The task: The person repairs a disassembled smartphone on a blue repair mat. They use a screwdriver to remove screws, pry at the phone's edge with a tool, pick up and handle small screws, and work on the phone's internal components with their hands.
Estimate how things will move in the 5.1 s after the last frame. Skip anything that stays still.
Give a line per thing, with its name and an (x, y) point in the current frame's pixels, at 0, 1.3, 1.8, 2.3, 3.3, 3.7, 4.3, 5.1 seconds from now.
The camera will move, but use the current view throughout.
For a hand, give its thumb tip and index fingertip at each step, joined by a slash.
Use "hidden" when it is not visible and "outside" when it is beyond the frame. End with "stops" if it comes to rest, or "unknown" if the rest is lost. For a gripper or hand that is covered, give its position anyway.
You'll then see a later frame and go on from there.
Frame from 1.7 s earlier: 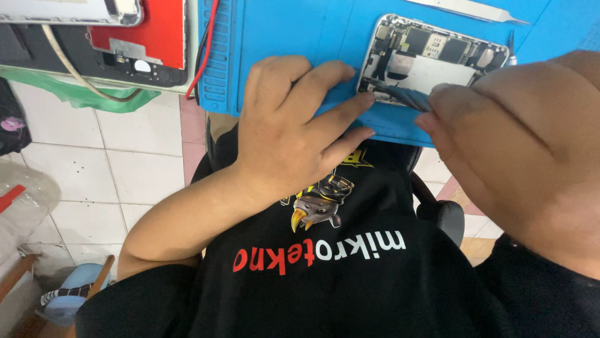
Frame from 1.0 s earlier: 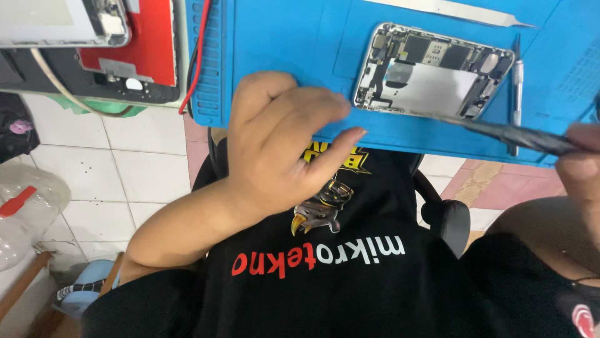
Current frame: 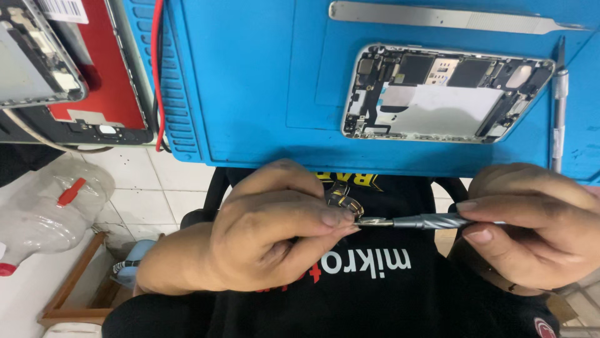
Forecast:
gray precision screwdriver: (436, 222) (532, 174) (499, 180) (468, 178) (443, 185) (426, 196) (422, 190) (391, 193)
left hand: (352, 231)/(337, 216) (349, 165)/(342, 130) (319, 156)/(302, 102) (316, 159)/(295, 131) (288, 200)/(245, 167) (298, 178)/(274, 163) (289, 180)/(276, 170) (288, 188)/(268, 179)
right hand: (471, 228)/(478, 203) (547, 200)/(551, 181) (527, 214)/(531, 197) (486, 214)/(510, 192) (472, 236)/(486, 193) (448, 238)/(457, 204) (443, 233)/(452, 203) (393, 232)/(410, 209)

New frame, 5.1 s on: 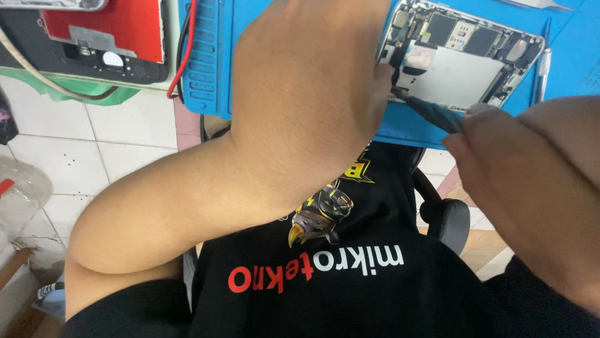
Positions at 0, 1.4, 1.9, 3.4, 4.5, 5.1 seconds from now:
gray precision screwdriver: (444, 117) (439, 115) (429, 112) (470, 121) (426, 116) (444, 114)
left hand: (382, 64)/(384, 28) (371, 68)/(371, 42) (381, 64)/(379, 40) (412, 81)/(404, 77) (370, 149)/(376, 77) (371, 130)/(365, 55)
right hand: (447, 157)/(463, 134) (467, 174)/(444, 127) (443, 167)/(465, 138) (471, 154)/(496, 130) (437, 186)/(439, 128) (465, 183)/(463, 135)

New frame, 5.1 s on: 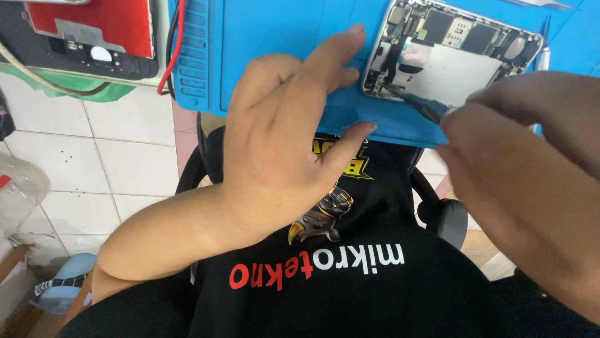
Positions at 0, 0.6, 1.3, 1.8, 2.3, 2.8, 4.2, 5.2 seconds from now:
gray precision screwdriver: (433, 110) (454, 115) (451, 108) (439, 108) (477, 150) (466, 110) (400, 113) (403, 112)
left hand: (358, 126)/(347, 46) (359, 125)/(348, 43) (356, 115)/(347, 36) (354, 115)/(345, 38) (365, 142)/(360, 80) (327, 102)/(305, 33) (296, 109)/(216, 53) (279, 105)/(222, 47)
right hand: (455, 181)/(453, 131) (491, 171)/(477, 143) (474, 156)/(477, 135) (463, 160)/(462, 137) (512, 186)/(522, 163) (481, 176)/(483, 152) (437, 206)/(435, 139) (445, 176)/(440, 126)

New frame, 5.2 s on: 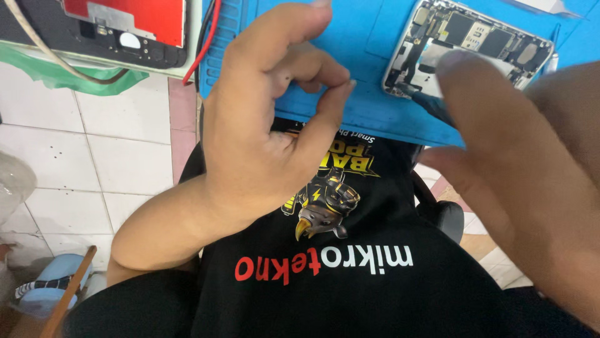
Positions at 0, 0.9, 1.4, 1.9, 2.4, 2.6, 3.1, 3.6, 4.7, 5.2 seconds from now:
gray precision screwdriver: (435, 107) (448, 116) (410, 92) (428, 123) (454, 110) (438, 106) (462, 116) (451, 115) (444, 120) (479, 119)
left hand: (326, 94)/(301, 29) (386, 61)/(385, 20) (385, 56)/(386, 43) (367, 78)/(382, 60) (375, 72)/(383, 68) (373, 67)/(385, 70) (378, 67)/(385, 70) (372, 70)/(380, 74) (392, 83)/(390, 96) (368, 94)/(381, 80)
right hand: (474, 170)/(473, 121) (472, 157)/(473, 93) (437, 137)/(431, 105) (403, 126)/(411, 93) (464, 150)/(484, 145) (458, 169)/(471, 134) (454, 165)/(495, 142) (456, 162)/(463, 139) (446, 168)/(464, 142) (491, 167)/(493, 150)

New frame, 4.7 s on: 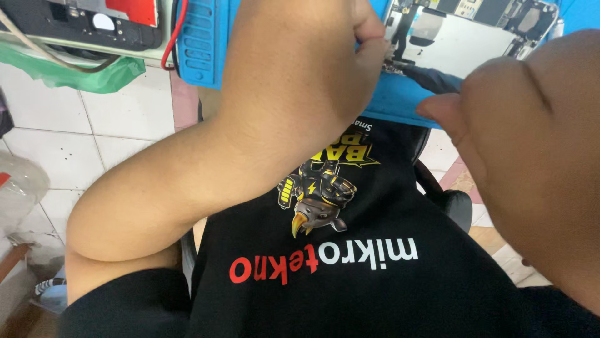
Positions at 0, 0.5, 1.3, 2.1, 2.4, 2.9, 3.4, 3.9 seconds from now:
gray precision screwdriver: (437, 80) (480, 85) (517, 64) (517, 71) (539, 56) (550, 61) (550, 66) (530, 73)
left hand: (373, 34)/(372, 49) (346, 46)/(354, 21) (329, 40)/outside (358, 38)/outside (344, 32)/outside (384, 58)/outside (360, 44)/outside (305, 15)/outside
right hand: (442, 134)/(460, 103) (495, 138)/(497, 120) (524, 86)/(521, 83) (536, 91)/(540, 104) (559, 80)/(554, 85) (572, 98)/(565, 92) (567, 98)/(559, 93) (540, 99)/(542, 102)

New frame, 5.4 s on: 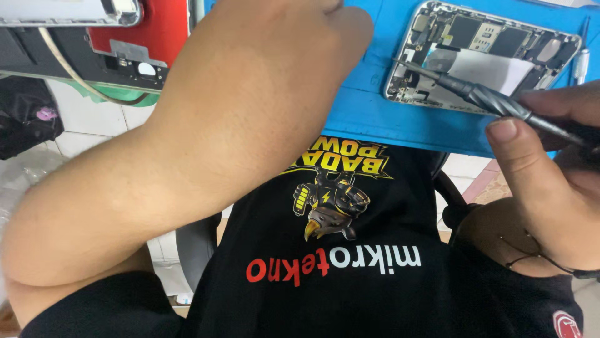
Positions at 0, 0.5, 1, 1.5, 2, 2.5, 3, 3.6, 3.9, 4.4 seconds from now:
gray precision screwdriver: (489, 100) (521, 111) outside (582, 175) (548, 174) (558, 191) (587, 201) (574, 205) (553, 194) (537, 195)
small black phone component: hidden (387, 45) (471, 132) (466, 152) hidden hidden hidden hidden hidden hidden
left hand: (316, 59)/(319, 60) (358, 68)/(354, 53) (472, 161)/(468, 118) (452, 179)/(453, 144) (409, 159)/(407, 145) (409, 175)/(411, 152) (414, 187)/(419, 184) (419, 200)/(426, 179) (417, 184)/(432, 172) (414, 184)/(432, 168)
right hand: (501, 136)/(527, 119) (525, 136)/(542, 127) (506, 144)/(537, 129) (468, 155)/(508, 150) (448, 150)/(491, 143) (455, 163)/(503, 147) (465, 178)/(506, 158) (473, 178)/(511, 160) (473, 170)/(506, 158) (463, 171)/(490, 163)

